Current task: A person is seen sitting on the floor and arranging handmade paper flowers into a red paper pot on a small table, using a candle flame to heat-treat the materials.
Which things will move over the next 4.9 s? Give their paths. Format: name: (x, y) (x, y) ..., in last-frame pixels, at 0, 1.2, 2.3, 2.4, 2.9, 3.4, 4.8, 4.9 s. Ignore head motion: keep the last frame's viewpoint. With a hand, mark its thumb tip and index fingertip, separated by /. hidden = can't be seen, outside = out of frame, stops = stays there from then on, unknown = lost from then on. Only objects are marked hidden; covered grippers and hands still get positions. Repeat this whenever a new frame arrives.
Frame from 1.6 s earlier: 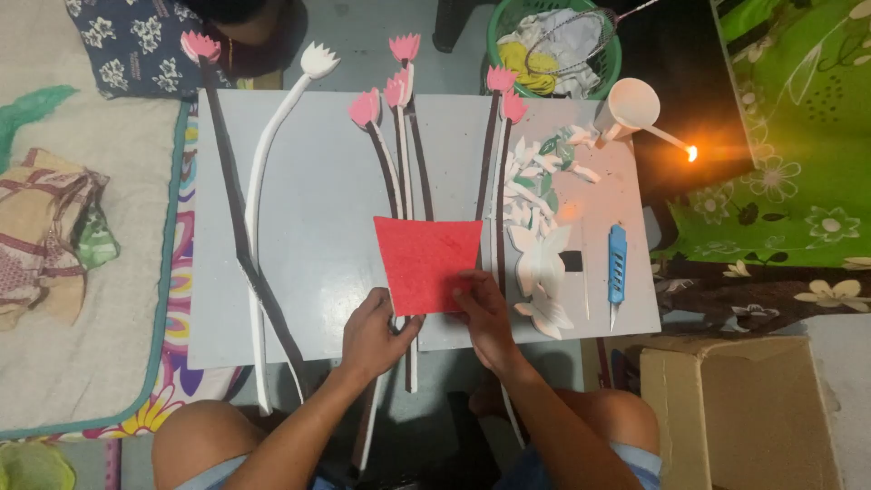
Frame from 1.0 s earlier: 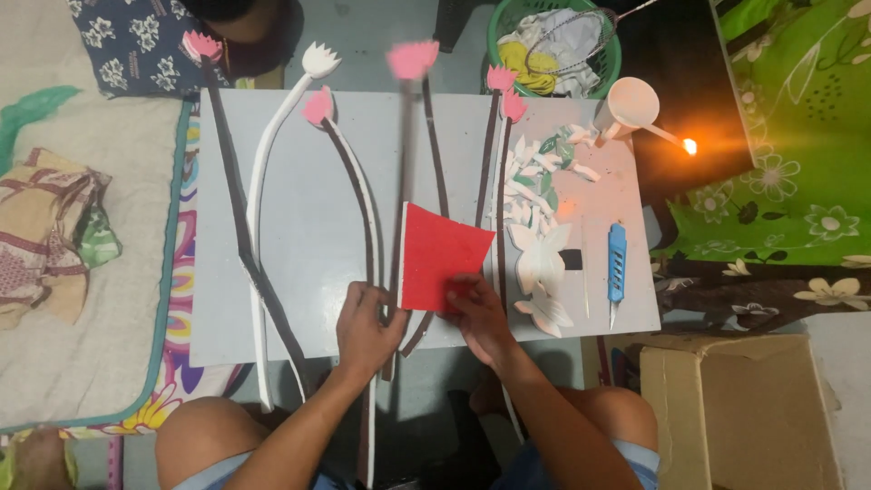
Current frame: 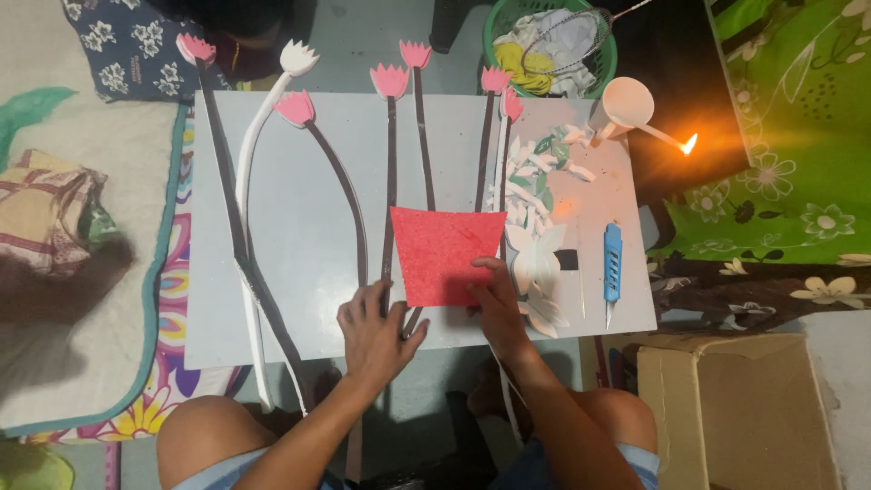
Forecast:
red paper pot cutout: (446, 256) (422, 264) stops
pink flower with straight stem: (391, 201) (391, 201) (394, 191) (393, 190) (393, 182) (401, 186) (402, 171) (402, 173)
pink flower with long bowed stem: (480, 201) (480, 201) (476, 202) (474, 200) (455, 197) stops
left hand: (422, 320)/(405, 310) (413, 325)/(394, 326) (400, 223)/(386, 208) (400, 212)/(388, 211) (398, 196)/(384, 206) (407, 200)/(391, 209) (430, 188)/(414, 180) (414, 196)/(403, 184)
right hand: (473, 281)/(471, 266) (444, 291)/(472, 256) (466, 267)/(472, 273) (467, 266)/(470, 272) (456, 268)/(460, 257) (454, 277)/(461, 262) (457, 287)/(461, 269) (456, 288)/(459, 269)

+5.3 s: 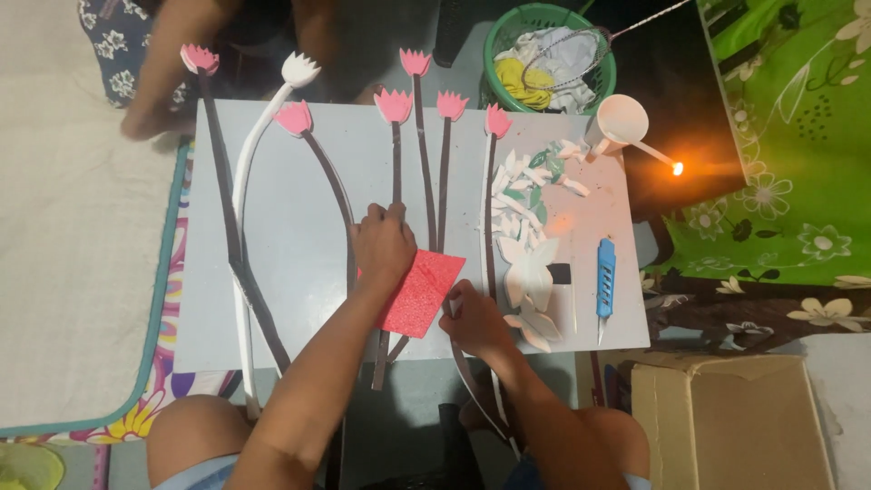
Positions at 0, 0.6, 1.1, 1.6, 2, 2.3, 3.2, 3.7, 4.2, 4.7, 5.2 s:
red paper pot cutout: (419, 290) (419, 290) (403, 284) (409, 282) (414, 269) (383, 252) (398, 275) (429, 379) (373, 402) stops
pink flower with straight stem: (397, 201) (373, 204) (377, 224) (377, 224) (377, 224) (377, 224) (377, 224) (377, 224) (377, 224) (377, 224) (381, 242)
pink flower with white-edged stem: (489, 237) (489, 237) (489, 237) (489, 237) (489, 237) (487, 240) (465, 258) stops
left hand: (403, 226)/(402, 213) (406, 224)/(391, 208) (382, 307)/(366, 276) (384, 300)/(369, 271) (384, 291)/(375, 269) (354, 282)/(350, 262) (365, 291)/(366, 274) (422, 305)/(425, 307) (454, 265)/(430, 271) (441, 257)/(422, 259) (399, 251)/(385, 252)
right hand: (449, 317)/(453, 300) (446, 317)/(460, 299) (441, 327)/(457, 321) (447, 304)/(459, 290) (470, 288)/(475, 277) (482, 292)/(486, 281) (469, 322)/(478, 284) (462, 314)/(475, 269) (463, 309)/(479, 266) (458, 313)/(473, 271) (464, 295)/(476, 273)

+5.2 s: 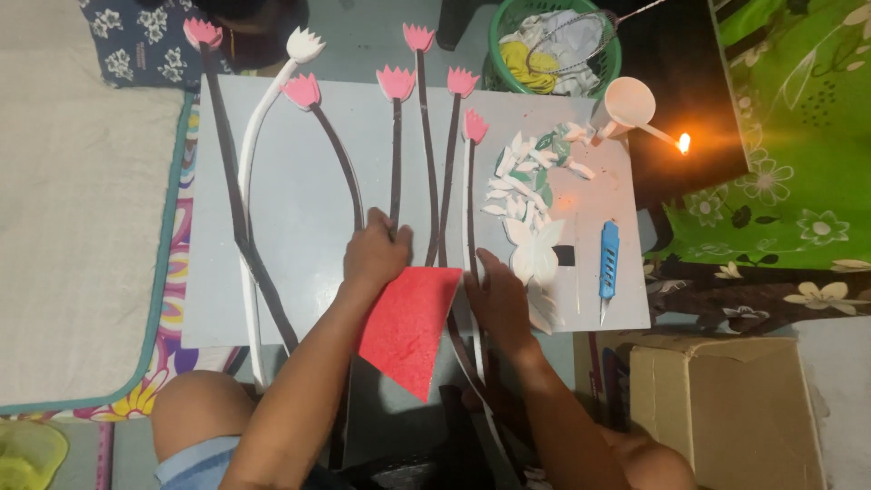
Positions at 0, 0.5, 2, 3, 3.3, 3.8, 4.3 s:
red paper pot cutout: (410, 327) (410, 327) (410, 327) (410, 327) (410, 327) (410, 327) (484, 345)
left hand: (404, 229)/(390, 230) (395, 252)/(386, 251) (412, 286)/(406, 281) (383, 266)/(369, 264) (383, 268)/(374, 274) (371, 235)/(371, 256) (366, 254)/(344, 240)
right hand: (469, 273)/(481, 251) (447, 283)/(454, 265) (439, 281)/(455, 269) (470, 265)/(476, 240) (461, 259)/(467, 234) (448, 273)/(442, 282) (513, 316)/(511, 305)

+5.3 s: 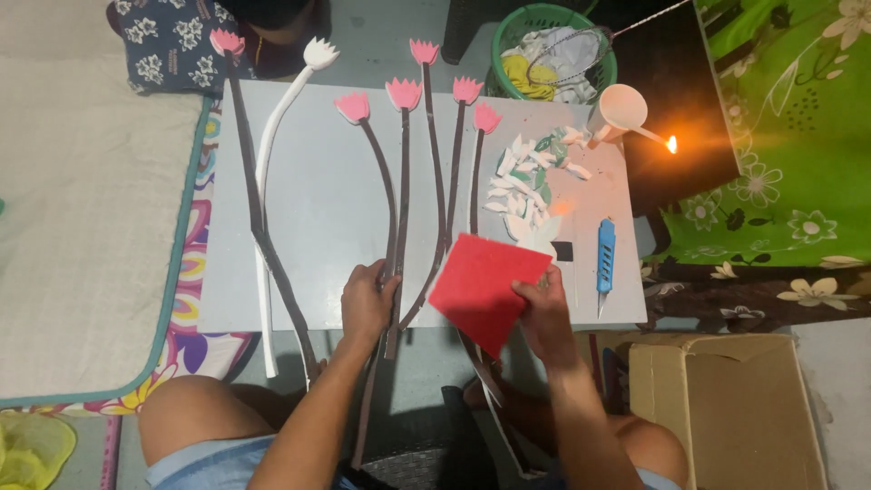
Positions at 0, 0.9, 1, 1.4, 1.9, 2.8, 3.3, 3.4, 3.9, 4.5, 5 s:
red paper pot cutout: (487, 290) (454, 273) (442, 248) (442, 234) (425, 246) stops
left hand: (397, 280)/(380, 265) (407, 267)/(410, 264) (399, 260)/(397, 256) (410, 275)/(394, 260) (400, 265)/(385, 267) (404, 268)/(390, 270) stops
right hand: (512, 282)/(528, 258) (464, 244)/(492, 210) (483, 242)/(498, 227) (464, 254)/(479, 251) (448, 261)/(476, 251) (459, 264)/(481, 259) (458, 265)/(478, 265) (456, 265)/(475, 266) (457, 267)/(476, 268) (464, 278)/(479, 281) (463, 341)/(470, 328)

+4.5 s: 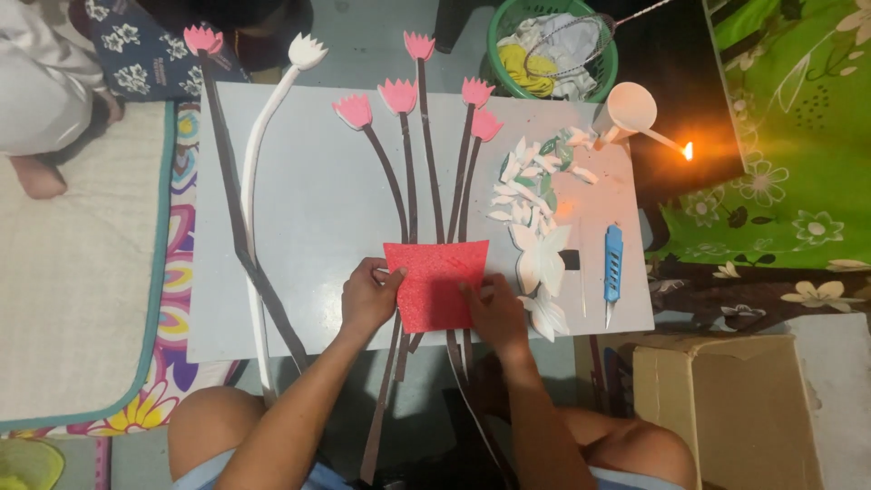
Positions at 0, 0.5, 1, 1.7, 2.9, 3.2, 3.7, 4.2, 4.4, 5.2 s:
pink flower with long bowed stem: (455, 214) (455, 214) (454, 214) (476, 182) stops
pink flower with white-edged stem: (464, 226) (462, 227) (465, 228) (474, 187) stops
right hand: (466, 282)/(480, 283) (465, 346)/(473, 331) (461, 353)/(477, 324) (480, 329)/(491, 330) (437, 214)/(437, 208) (436, 210)/(435, 211) (437, 210)/(437, 203) (434, 211)/(436, 210) (434, 213)/(439, 216) (450, 210)/(450, 217)

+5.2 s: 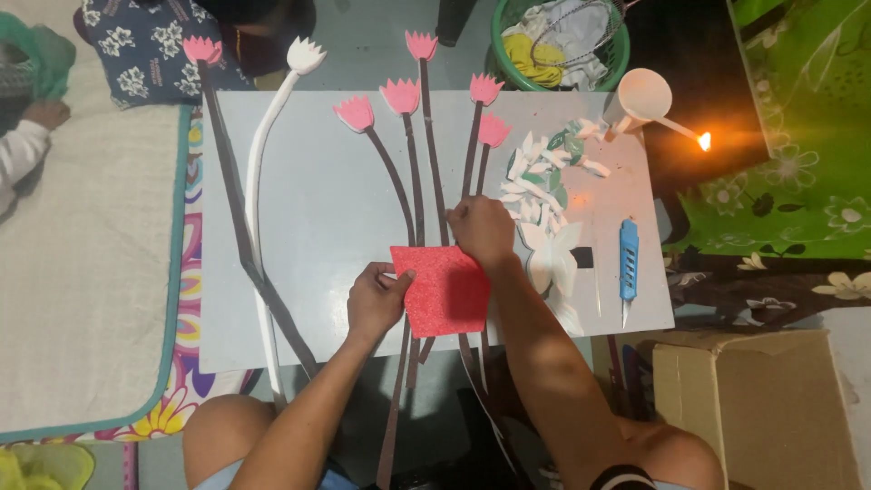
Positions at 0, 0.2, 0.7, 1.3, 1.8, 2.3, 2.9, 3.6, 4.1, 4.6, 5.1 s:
left hand: (411, 277)/(396, 278) (410, 278)/(396, 278) (411, 277)/(396, 278) (410, 278)/(395, 279) (408, 278)/(396, 279) (408, 275)/(398, 278) (408, 276)/(397, 278) (411, 277)/(397, 277) (411, 275)/(397, 275) (412, 276)/(396, 276) (408, 276)/(377, 241)
right hand: (457, 214)/(458, 220) (444, 218)/(453, 228) (444, 217)/(452, 229) (485, 207)/(485, 228) (459, 326)/(460, 320) (427, 371)/(421, 346) (423, 366)/(421, 345) (442, 211)/(443, 196) (442, 203)/(440, 199) (440, 203)/(443, 201) (437, 246)/(445, 236)

